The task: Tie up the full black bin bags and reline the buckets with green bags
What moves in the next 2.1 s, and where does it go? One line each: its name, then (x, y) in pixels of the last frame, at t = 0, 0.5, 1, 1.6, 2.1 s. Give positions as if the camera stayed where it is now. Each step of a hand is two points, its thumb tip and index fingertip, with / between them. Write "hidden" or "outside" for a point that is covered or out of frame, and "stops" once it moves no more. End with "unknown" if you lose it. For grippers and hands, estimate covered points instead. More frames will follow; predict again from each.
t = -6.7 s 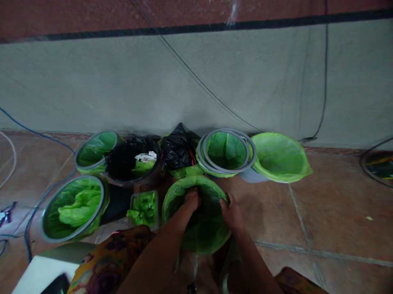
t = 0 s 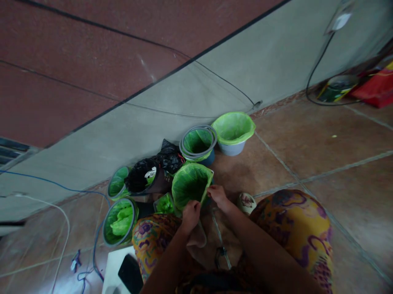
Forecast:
left hand: (198, 204)/(200, 207) (199, 212)/(199, 209) (194, 211)/(193, 199) (180, 196)/(175, 195) (180, 189)/(177, 184)
right hand: (205, 187)/(206, 192) (216, 194)/(213, 196) (215, 181)/(215, 174) (208, 176)/(211, 171) unknown

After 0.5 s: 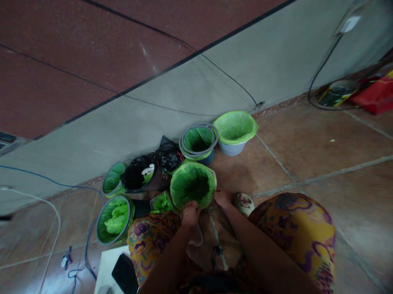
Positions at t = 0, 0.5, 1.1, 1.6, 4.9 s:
left hand: (197, 211)/(198, 209) (193, 211)/(192, 198) (178, 194)/(173, 193) (179, 188)/(176, 183) (174, 192)/(166, 188)
right hand: (216, 194)/(213, 196) (215, 180)/(215, 174) (208, 176)/(212, 170) unknown

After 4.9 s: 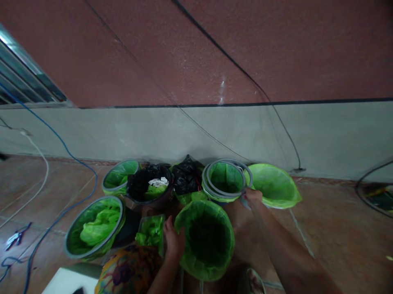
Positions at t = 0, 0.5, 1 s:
grey plastic rim ring: hidden (203, 217) (206, 230)
left hand: (179, 227)/(171, 216) (169, 210)/(177, 211) (179, 226)/(181, 223)

